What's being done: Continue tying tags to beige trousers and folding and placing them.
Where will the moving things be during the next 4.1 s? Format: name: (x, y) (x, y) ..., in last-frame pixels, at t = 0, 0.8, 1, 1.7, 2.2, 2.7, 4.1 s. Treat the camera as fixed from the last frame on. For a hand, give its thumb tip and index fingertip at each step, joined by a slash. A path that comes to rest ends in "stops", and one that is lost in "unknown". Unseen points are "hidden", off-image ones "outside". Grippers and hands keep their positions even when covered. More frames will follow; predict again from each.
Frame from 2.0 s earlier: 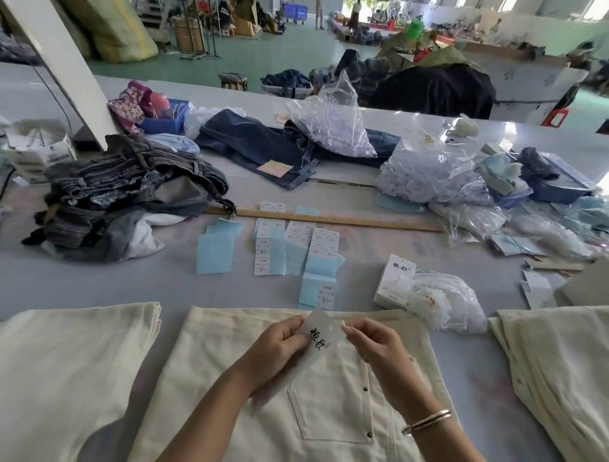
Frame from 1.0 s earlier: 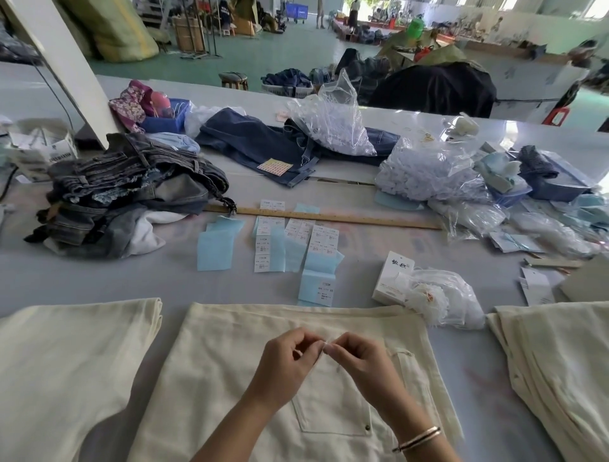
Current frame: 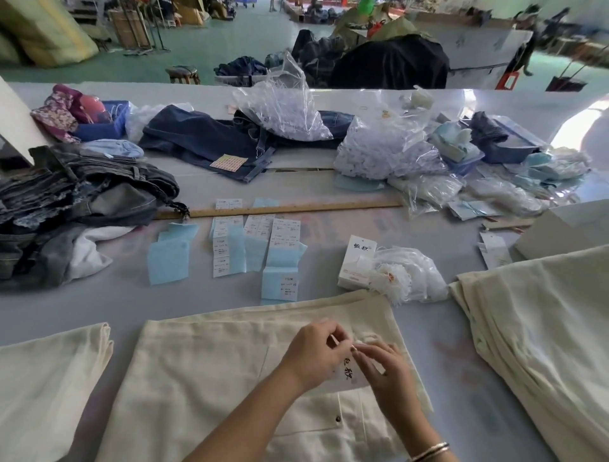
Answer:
white hang tag: (341, 374) (341, 387) (339, 388) (344, 396) (344, 398) (354, 380) (367, 382)
left hand: (348, 337)/(347, 342) (367, 330)/(365, 333) (364, 329)/(365, 332) (360, 332)/(366, 329) (357, 337)/(361, 335) (345, 317)/(347, 318) (363, 320)/(351, 312)
right hand: (352, 355)/(347, 349) (368, 340)/(368, 356) (366, 341)/(367, 358) (360, 337)/(361, 349) (363, 339)/(360, 348) (385, 335)/(382, 326) (368, 314)/(355, 310)

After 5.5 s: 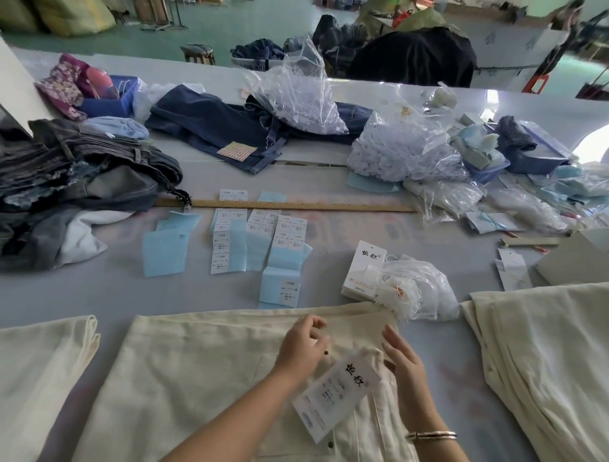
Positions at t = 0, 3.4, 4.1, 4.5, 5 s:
beige trousers: (33, 381) (68, 269) (263, 391) (265, 397) (205, 432)
right hand: (381, 348)/(382, 325) (292, 431)/(286, 384) (337, 347)/(339, 319) (396, 409)/(431, 397) (282, 435)/(290, 389)

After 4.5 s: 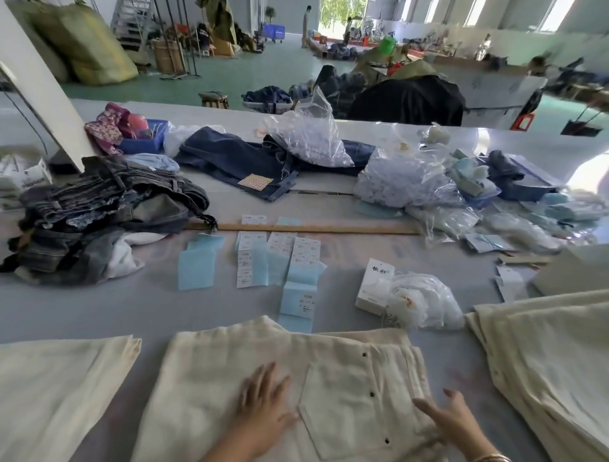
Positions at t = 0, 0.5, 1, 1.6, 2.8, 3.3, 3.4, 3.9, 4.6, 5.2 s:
beige trousers: (290, 400) (247, 415) (249, 415) (246, 426) (251, 423) (277, 419) (279, 415) (281, 379) stops
left hand: (297, 456)/(286, 407) (344, 361)/(329, 357) (317, 390)/(337, 377) (315, 381)/(316, 389) (312, 416)/(305, 377) (378, 421)/(369, 371) (391, 428)/(402, 404) (315, 399)/(310, 349) (321, 404)/(310, 346) (360, 322)/(362, 293)
right hand: (412, 408)/(444, 399) (316, 413)/(322, 373) (345, 395)/(342, 379) (357, 394)/(344, 381) (363, 413)/(343, 377) (428, 414)/(406, 391) (435, 407)/(416, 397) (411, 363)/(406, 345) (377, 295)/(372, 294) (370, 294)/(375, 301)

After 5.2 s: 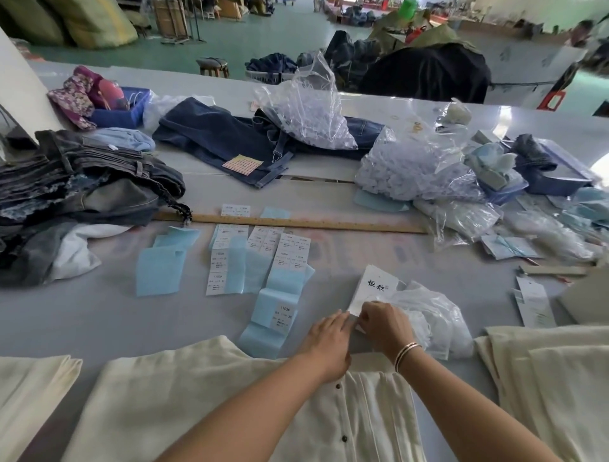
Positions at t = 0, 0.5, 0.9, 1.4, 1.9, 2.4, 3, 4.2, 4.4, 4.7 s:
white hang tag: (373, 291) (377, 301) (368, 320) (435, 248) (322, 294) (242, 356) (249, 359) (243, 375) (245, 381) (249, 394)
left hand: (347, 348)/(351, 310) (356, 335)/(368, 303) (351, 328)/(356, 296) (363, 344)/(367, 309) (309, 285)/(334, 295) (251, 341)/(261, 314) (256, 346)/(253, 349) (233, 351)/(265, 354) (240, 361)/(263, 363) (256, 372)/(267, 378)
right hand: (361, 313)/(366, 321) (383, 292)/(391, 302) (363, 302)/(378, 313) (474, 241)/(472, 248) (307, 332)/(312, 332) (273, 328)/(276, 312) (280, 319)/(278, 323) (258, 392)/(248, 377) (251, 408)/(244, 393) outside/(248, 450)

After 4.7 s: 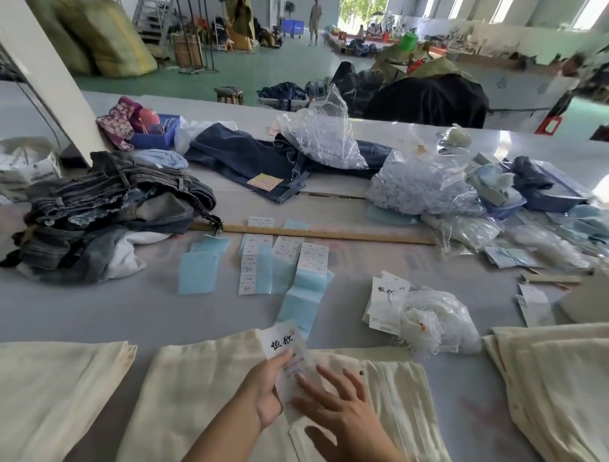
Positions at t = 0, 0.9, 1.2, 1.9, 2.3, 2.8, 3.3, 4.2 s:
white hang tag: (290, 370) (370, 368) (399, 357) (417, 356) (416, 357) (390, 344) (360, 330) (293, 410)
clear bag of tag strings: (438, 322) (429, 320) (429, 319) (440, 315) (433, 315) (426, 317) (431, 327) (431, 327)
left hand: (294, 352)/(304, 357) (370, 358)/(377, 355) (392, 354)/(390, 357) (403, 338)/(408, 334) (405, 342)/(409, 338) (402, 330)/(407, 323) (371, 324)/(372, 321) (306, 384)/(317, 387)
right hand: (301, 434)/(293, 413) (434, 314)/(425, 309) (433, 313)/(438, 316) (438, 291)/(449, 303) (438, 286)/(440, 296) (434, 292)/(459, 296) (411, 295)/(417, 299) (300, 395)/(277, 391)

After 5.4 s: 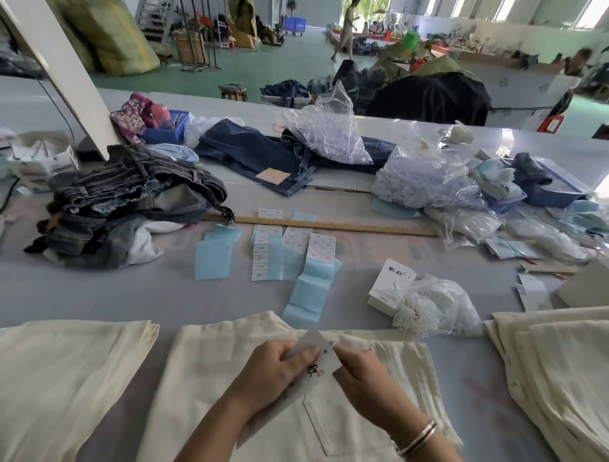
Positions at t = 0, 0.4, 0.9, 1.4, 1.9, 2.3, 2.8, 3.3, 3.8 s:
white hang tag: (297, 383) (295, 383) (295, 385) (294, 390) (306, 386) (322, 415) (364, 406) (430, 417) hidden
left hand: (318, 346)/(301, 372) (318, 348)/(299, 371) (319, 349)/(306, 373) (320, 351)/(311, 376) (322, 356)/(303, 338) (333, 375)/(328, 383) (374, 366)/(372, 367) (414, 393)/(413, 392) (439, 425)/(421, 401)
right hand: (323, 357)/(321, 367) (319, 356)/(318, 364) (325, 357)/(311, 352) (325, 359)/(315, 364) (326, 361)/(327, 375) (331, 377)/(342, 396) (399, 387)/(399, 365) (464, 386)/(462, 390) (502, 358)/(501, 360)

